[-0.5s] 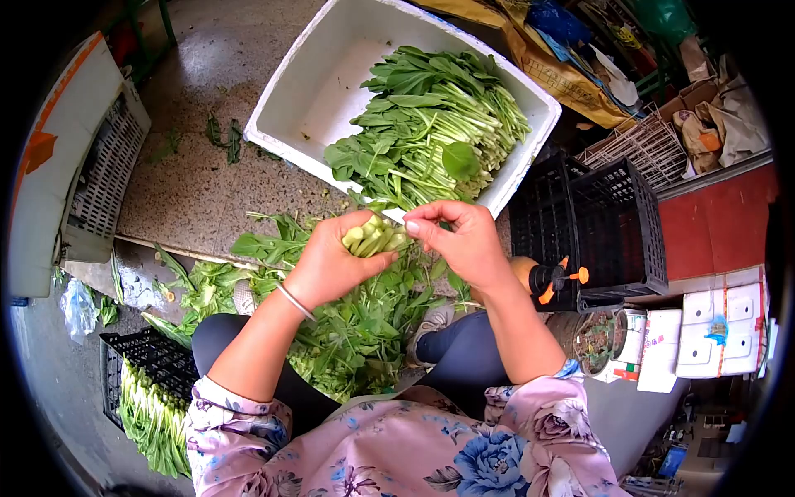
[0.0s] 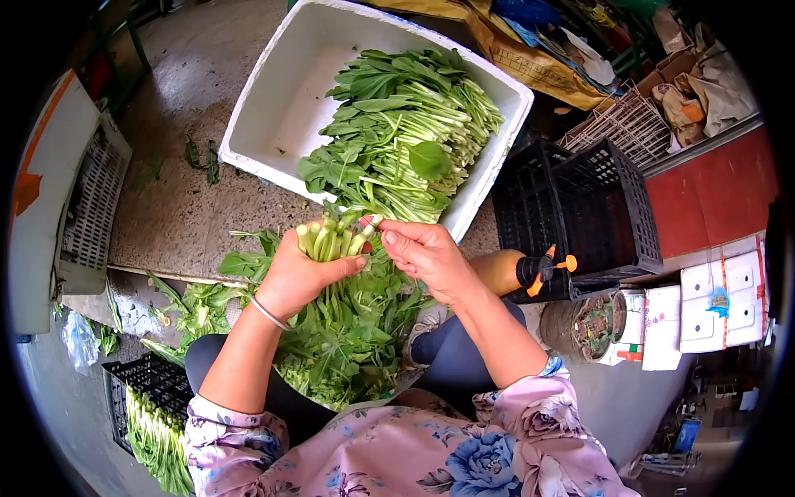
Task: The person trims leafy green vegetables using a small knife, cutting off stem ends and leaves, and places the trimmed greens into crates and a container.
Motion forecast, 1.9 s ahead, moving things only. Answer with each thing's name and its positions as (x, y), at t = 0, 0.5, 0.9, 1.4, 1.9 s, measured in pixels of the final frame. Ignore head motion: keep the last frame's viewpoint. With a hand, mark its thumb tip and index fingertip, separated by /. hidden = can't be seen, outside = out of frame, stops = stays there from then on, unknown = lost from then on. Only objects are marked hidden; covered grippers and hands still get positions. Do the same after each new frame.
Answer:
bunch of trimmed green stalks: (330, 246) (308, 235) (308, 229) (293, 225) (285, 224)
small knife with teal handle: (380, 231) (473, 120) (487, 110) (508, 97) (499, 110)
leafy green vegetable stalks: hidden (424, 99) (418, 99) (430, 70) (407, 138)
left hand: (363, 262)/(360, 239) (337, 231)/(333, 200) (334, 222)/(327, 202) (321, 217)/(314, 196) (323, 228)/(317, 204)
right hand: (386, 234)/(370, 220) (456, 124)/(466, 116) (448, 108)/(452, 105) (482, 63)/(484, 59) (455, 119)/(450, 102)

